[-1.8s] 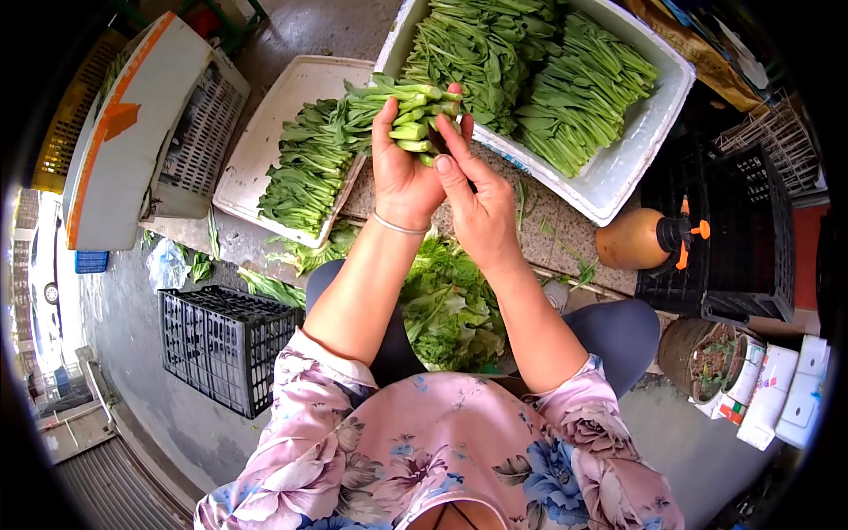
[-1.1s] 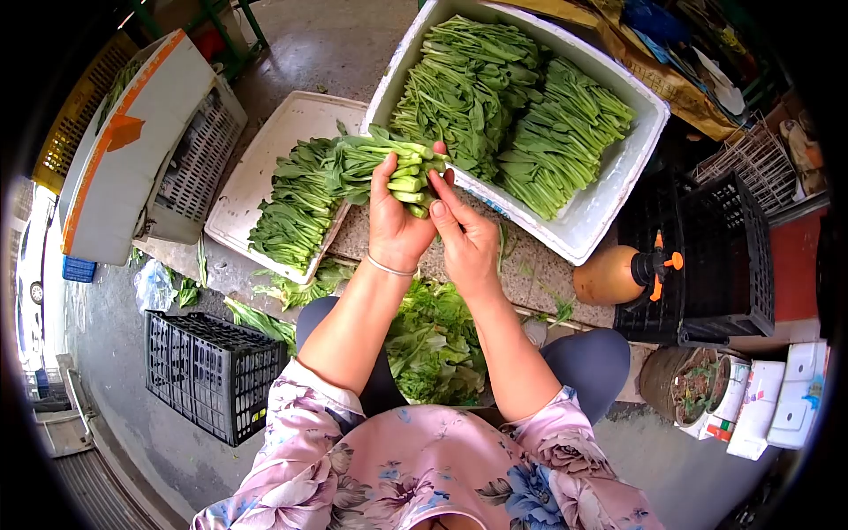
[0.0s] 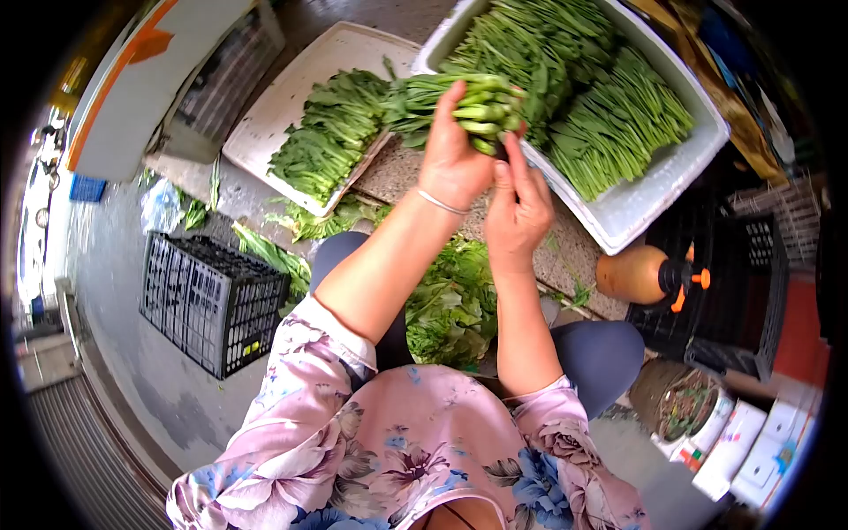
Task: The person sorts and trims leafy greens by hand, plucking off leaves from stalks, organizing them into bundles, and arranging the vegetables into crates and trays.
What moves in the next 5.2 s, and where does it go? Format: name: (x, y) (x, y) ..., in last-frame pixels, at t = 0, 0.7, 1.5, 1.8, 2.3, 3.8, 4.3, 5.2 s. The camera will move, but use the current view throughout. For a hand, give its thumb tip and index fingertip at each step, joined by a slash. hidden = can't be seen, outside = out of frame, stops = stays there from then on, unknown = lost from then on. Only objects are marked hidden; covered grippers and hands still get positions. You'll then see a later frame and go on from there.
bunch of trimmed leafy greens: (453, 106) (328, 74) (349, 89) (394, 90) (394, 90) hidden hidden hidden
small green-handled knife: hidden hidden hidden (650, 186) (643, 268) (640, 256) stops
bunch of long-stemmed leafy greens: hidden hidden hidden hidden hidden (632, 70) (530, 117) (524, 120)
left hand: (460, 84)/(494, 82) (351, 61)/(361, 67) (340, 103)/(325, 131) (323, 114)/(315, 124) (522, 120)/(524, 123) (585, 141)/(588, 146) (563, 117)/(572, 118) (558, 140)/(555, 141)
right hand: (497, 164)/(510, 139) (584, 200)/(591, 185) (584, 197)/(592, 176) (643, 204)/(639, 198) (642, 243)/(637, 243) (657, 93)/(659, 99) (589, 142)/(589, 149) (566, 152)/(559, 153)

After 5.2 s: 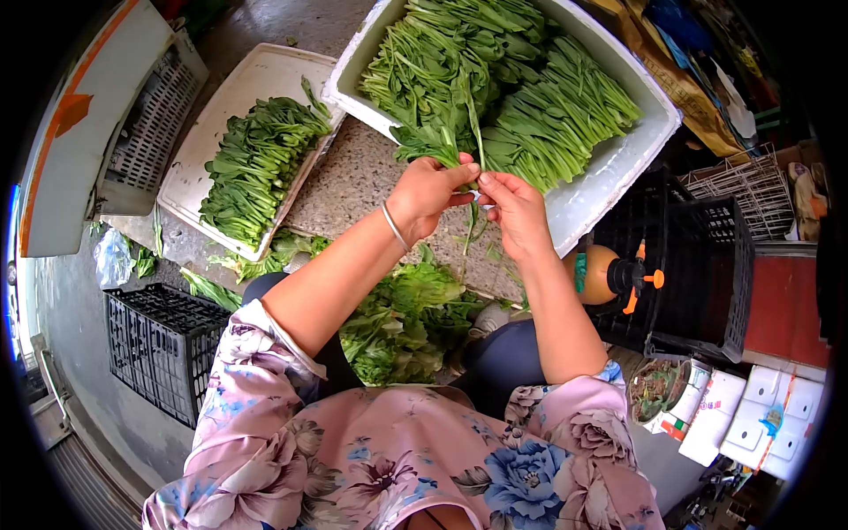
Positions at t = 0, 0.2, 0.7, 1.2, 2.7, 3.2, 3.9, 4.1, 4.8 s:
bunch of long-stemmed leafy greens: (435, 148) (439, 150) (421, 150) (441, 158) (467, 156) (542, 133) stops
left hand: (475, 166)/(472, 166) (472, 162)/(472, 163) (444, 160)/(439, 149) (458, 177)/(459, 156) (489, 156)/(488, 150) (564, 124)/(565, 135) (551, 140)/(552, 141) (549, 139)/(552, 141) (555, 134)/(559, 136)
right hand: (485, 177)/(478, 178) (510, 173)/(501, 176) (569, 170)/(566, 169) (618, 127)/(622, 128) (592, 144)/(595, 146) (579, 153)/(575, 157) (589, 153)/(582, 159) (609, 153)/(599, 155) (573, 160)/(571, 157)

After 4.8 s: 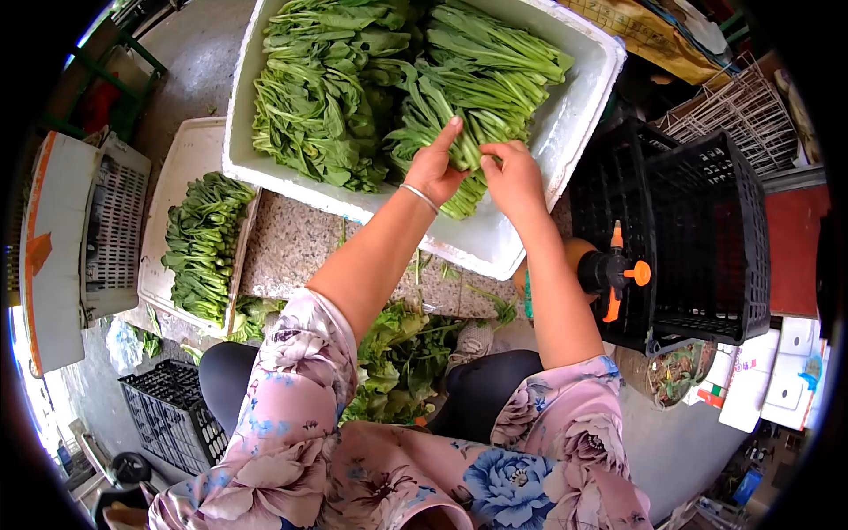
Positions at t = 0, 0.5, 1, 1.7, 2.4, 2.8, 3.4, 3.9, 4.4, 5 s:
bunch of long-stemmed leafy greens: (440, 135) (438, 143) (434, 140) (436, 147) (436, 148) (434, 149) (425, 149) (431, 146) stops
single oval leaf with stalk: hidden hidden hidden hidden hidden hidden hidden hidden (517, 76) (428, 110)
left hand: (459, 126)/(468, 126) (460, 134)/(463, 135) (463, 128)/(469, 132) (465, 132)/(469, 133) (460, 149)/(465, 147) (462, 150)/(464, 150) (448, 160)/(461, 146) (466, 150)/(466, 150) (452, 137)/(464, 142) (458, 144)/(465, 148)
right hand: (488, 152)/(489, 146) (510, 105)/(519, 104) (480, 156)/(487, 149) (486, 139)/(488, 137) (488, 190)/(491, 167) (477, 159)/(485, 148) (515, 145)/(516, 146) (492, 156)/(489, 154) (529, 133)/(525, 130) (470, 160)/(467, 156)

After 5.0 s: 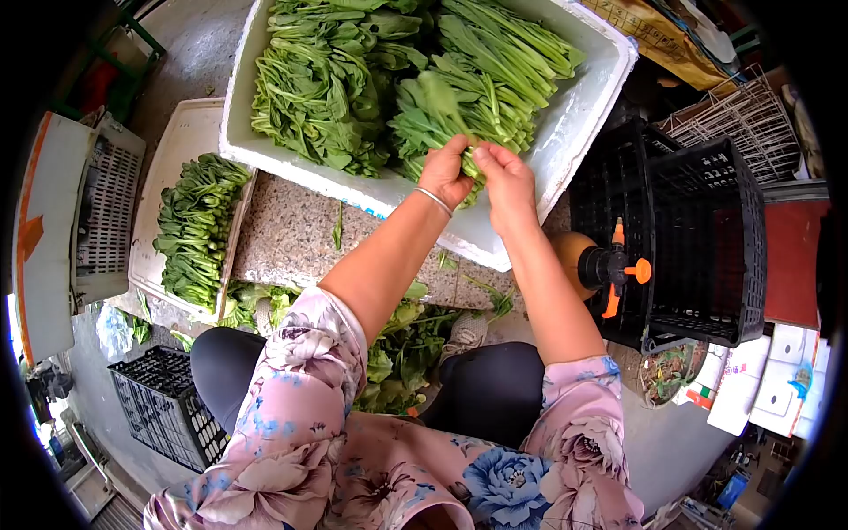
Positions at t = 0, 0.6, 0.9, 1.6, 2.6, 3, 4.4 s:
single oval leaf with stalk: (437, 95) (387, 216) (396, 215) (393, 218) (394, 215) stops
right hand: (477, 148)/(474, 144) (497, 125)/(504, 125) (512, 118)/(518, 106) (483, 125)/(485, 114) (495, 136)/(492, 140) (509, 87)/(511, 78) (507, 122)/(500, 115)

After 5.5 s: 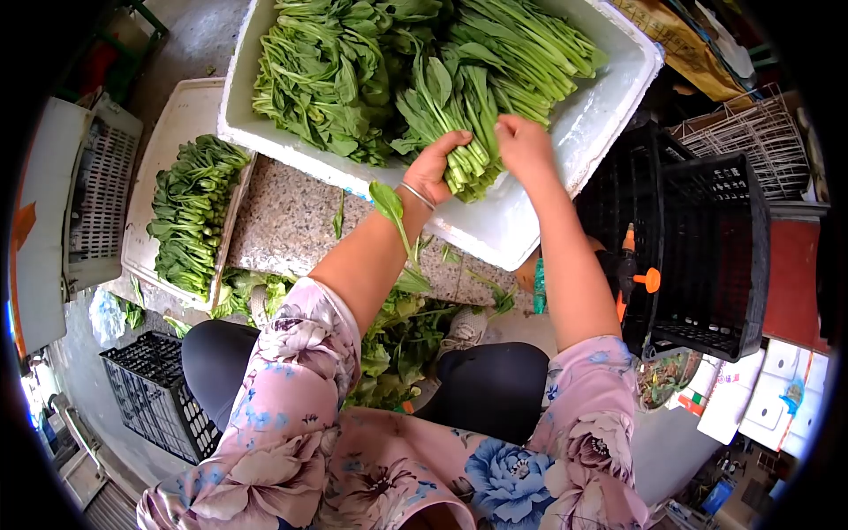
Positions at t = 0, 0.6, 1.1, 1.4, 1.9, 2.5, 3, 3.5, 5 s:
bunch of long-stemmed leafy greens: (453, 125) (449, 121) (435, 131) (408, 144) (385, 179) (353, 363) (374, 392) (379, 386) (393, 382)
single oval leaf with stalk: (390, 207) (375, 216) (367, 231) (325, 292) (333, 358) (289, 444) (277, 450) (280, 446) (289, 433)
left hand: (469, 132)/(478, 138) (463, 133)/(475, 137) (449, 145)/(478, 144) (424, 185)/(466, 170) (437, 267)/(424, 229) (387, 423)/(391, 386) (377, 440)/(401, 398) (370, 434)/(398, 399) (393, 417)/(414, 393)
right hand: (505, 124)/(503, 119) (492, 137)/(495, 136) (496, 148)/(496, 141) (494, 147)/(495, 142) (442, 213)/(421, 202) (357, 392)/(349, 373) (405, 376)/(408, 357) (388, 349)/(404, 338) outside/(297, 527)

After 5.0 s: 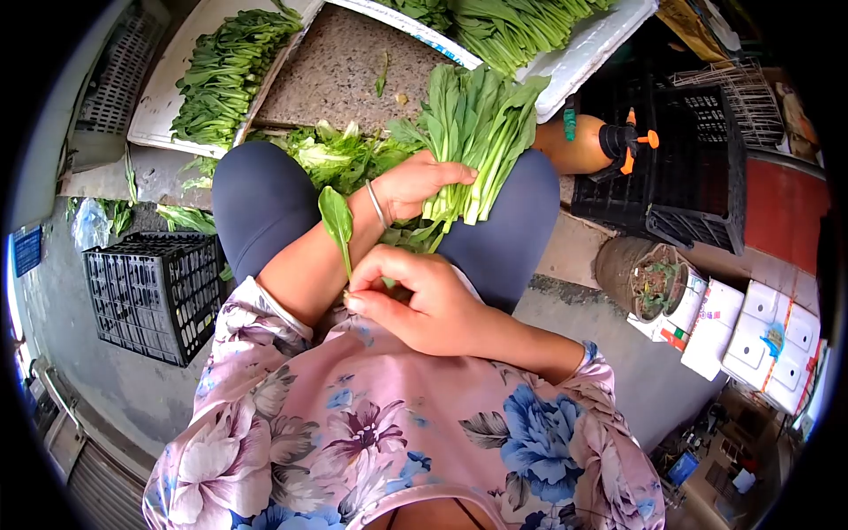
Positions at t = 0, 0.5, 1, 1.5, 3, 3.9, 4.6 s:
bunch of long-stemmed leafy greens: (474, 143) (466, 134) (448, 134) (359, 69) (332, 78) (294, 130) outside
single oval leaf with stalk: (338, 221) (342, 224) (342, 224) (298, 213) (313, 223) (203, 250) (214, 211)
left hand: (473, 178)/(487, 165) (474, 171)/(484, 162) (460, 156)/(475, 150) (355, 88)/(409, 60) (374, 99)/(396, 79) (263, 103)/(293, 106) (221, 149)/(226, 148)
right hand: (357, 304)/(361, 297) (632, 106)/(625, 121) (472, 147)/(489, 123) (509, 69)/(481, 41) (401, 77)/(430, 55) (330, 146)/(311, 153) (324, 3)/(310, 10)

